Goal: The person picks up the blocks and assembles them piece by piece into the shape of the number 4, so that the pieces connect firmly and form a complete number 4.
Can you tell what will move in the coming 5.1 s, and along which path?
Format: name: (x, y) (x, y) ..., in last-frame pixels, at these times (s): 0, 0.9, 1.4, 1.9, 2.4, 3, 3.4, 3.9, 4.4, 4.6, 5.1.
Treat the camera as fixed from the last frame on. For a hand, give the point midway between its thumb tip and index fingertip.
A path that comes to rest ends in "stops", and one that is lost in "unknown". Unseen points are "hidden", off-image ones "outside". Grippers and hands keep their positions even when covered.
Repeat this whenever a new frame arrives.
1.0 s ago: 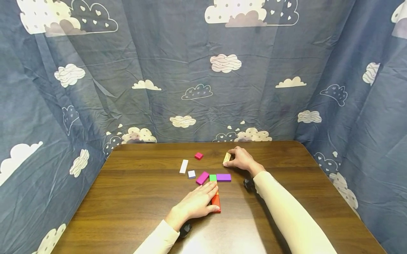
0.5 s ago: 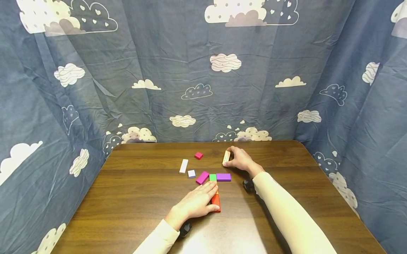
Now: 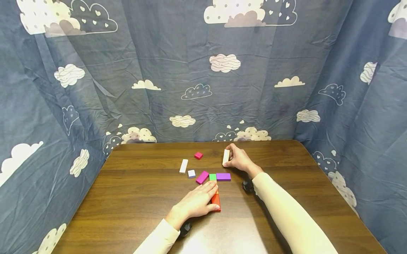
long pale yellow wooden block: (226, 157) (225, 157) (219, 157) (214, 159) (212, 162) (212, 165) stops
right hand: (230, 157) (230, 153) (225, 152) (219, 155) (217, 158) (217, 159) stops

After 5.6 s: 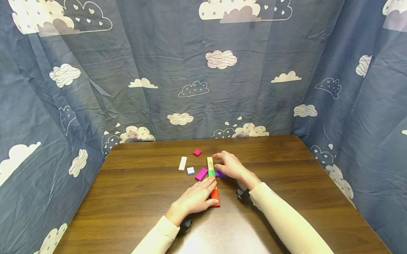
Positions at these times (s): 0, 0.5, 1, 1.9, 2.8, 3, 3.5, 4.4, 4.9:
left hand: (222, 190) (223, 190) (223, 190) (222, 189) (216, 179) (211, 174) (208, 171) (206, 175) (203, 173)
right hand: (220, 161) (225, 171) (225, 175) stops

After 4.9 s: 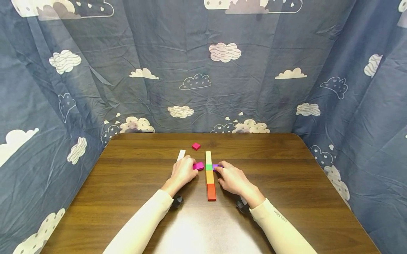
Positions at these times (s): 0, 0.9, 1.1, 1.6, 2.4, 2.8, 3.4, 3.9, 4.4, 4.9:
left hand: (201, 168) (203, 167) (203, 168) (203, 168) (204, 168) (204, 168) (201, 161) (195, 160) stops

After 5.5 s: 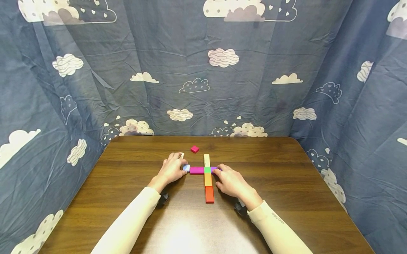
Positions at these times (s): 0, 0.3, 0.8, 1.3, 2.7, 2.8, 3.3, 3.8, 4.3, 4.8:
left hand: (194, 168) (194, 169) (194, 170) (194, 169) (195, 169) (195, 169) (192, 164) (187, 159) stops

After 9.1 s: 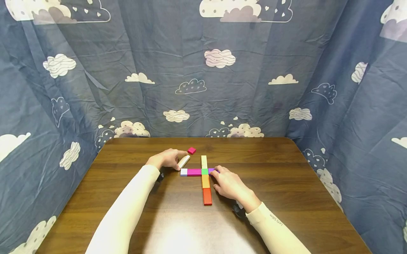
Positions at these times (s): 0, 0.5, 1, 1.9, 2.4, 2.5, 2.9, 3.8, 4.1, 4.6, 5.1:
left hand: (190, 161) (191, 161) (191, 161) (191, 162) (190, 161) (189, 161) (190, 156) (198, 149) (200, 148) (200, 150) (199, 151)

